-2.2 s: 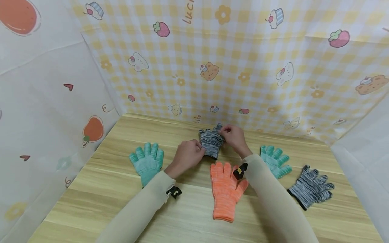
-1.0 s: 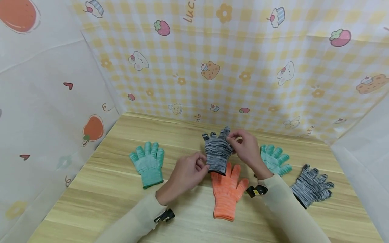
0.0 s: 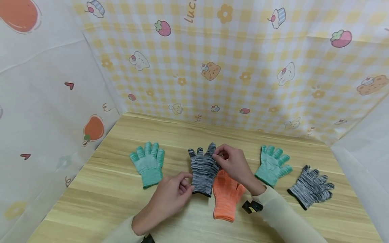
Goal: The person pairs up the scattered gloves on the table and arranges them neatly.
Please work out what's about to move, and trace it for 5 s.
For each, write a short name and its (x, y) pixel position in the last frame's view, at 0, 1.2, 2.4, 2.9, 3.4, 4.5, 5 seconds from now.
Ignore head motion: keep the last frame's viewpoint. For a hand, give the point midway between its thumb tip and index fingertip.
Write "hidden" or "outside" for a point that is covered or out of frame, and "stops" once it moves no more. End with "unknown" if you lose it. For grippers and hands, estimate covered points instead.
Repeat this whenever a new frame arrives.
gray striped knit glove: (203, 170) (189, 180) (189, 181) (190, 181) (190, 181) (198, 178) (198, 178)
left hand: (191, 184) (179, 192) (177, 196) (177, 195) (177, 194) (213, 174) (242, 174)
right hand: (211, 156) (199, 167) (200, 173) (201, 172) (205, 167) (245, 160) (273, 163)

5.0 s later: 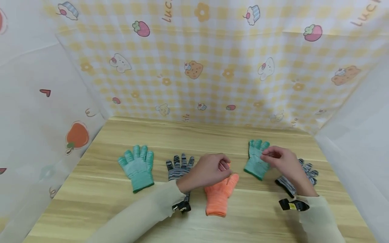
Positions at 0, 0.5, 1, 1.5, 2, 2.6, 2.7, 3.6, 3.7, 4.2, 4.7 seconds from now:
gray striped knit glove: (300, 179) (300, 179) (300, 179) (300, 179) (297, 176) (294, 180) (295, 180) (291, 180) (290, 179) (284, 174) (274, 170)
left hand: (230, 169) (255, 171) (267, 179) (274, 182) (275, 183) (275, 185) (275, 186) (274, 182) (274, 180) (268, 177) (257, 172)
right hand: (260, 156) (284, 159) (298, 160) (311, 162) (309, 169) (307, 176) (307, 176) (306, 170) (305, 169) (300, 163) (290, 158)

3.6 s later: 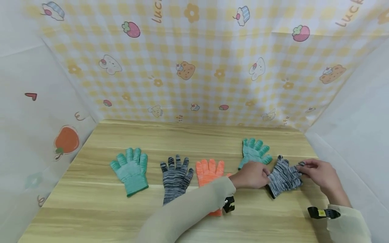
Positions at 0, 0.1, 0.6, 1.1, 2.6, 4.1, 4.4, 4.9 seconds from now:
gray striped knit glove: (284, 178) (283, 176) (277, 172) (267, 168) (227, 168) (201, 180) (196, 181) (188, 183)
left hand: (267, 180) (267, 178) (261, 175) (250, 171) (208, 173) (193, 194) (189, 195) (181, 193)
right hand: (298, 167) (296, 166) (292, 160) (282, 155) (245, 153) (213, 156) (207, 156) (199, 157)

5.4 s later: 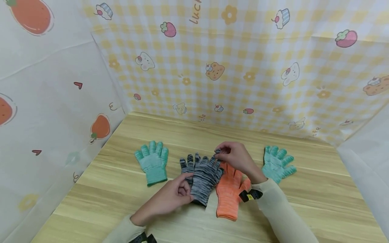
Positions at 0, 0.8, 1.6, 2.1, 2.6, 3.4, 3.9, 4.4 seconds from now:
gray striped knit glove: (205, 179) (195, 177) stops
left hand: (193, 186) (183, 184) (181, 185) (181, 187) (182, 184) (186, 190) (182, 187) (186, 188)
right hand: (213, 155) (200, 154) (198, 156) (198, 155) (197, 152) stops

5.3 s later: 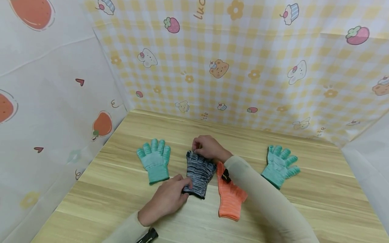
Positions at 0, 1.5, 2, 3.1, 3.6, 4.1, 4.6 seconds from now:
orange knit glove: (230, 192) (230, 192) (230, 192) (230, 192) (233, 190) (234, 180) (234, 175)
left hand: (188, 194) (187, 194) (185, 191) (209, 206) (228, 219) (227, 206) (227, 199)
right hand: (192, 151) (211, 158) (210, 162) (236, 168) (236, 178) (237, 170) (238, 164)

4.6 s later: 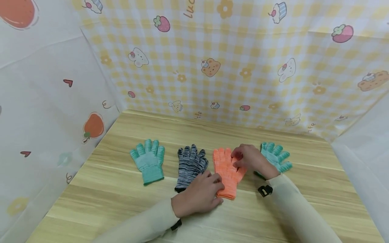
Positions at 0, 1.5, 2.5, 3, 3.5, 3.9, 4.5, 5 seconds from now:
orange knit glove: (227, 173) (234, 169) stops
mint green knit glove: (275, 159) (275, 159) (275, 163) (275, 164) (276, 169) (277, 175) (277, 183) (277, 182)
left hand: (221, 197) (250, 168) (258, 172) (259, 172) unknown
right hand: (231, 162) (284, 156) (286, 160) (284, 160) (285, 157) (284, 161) (280, 167) (280, 168)

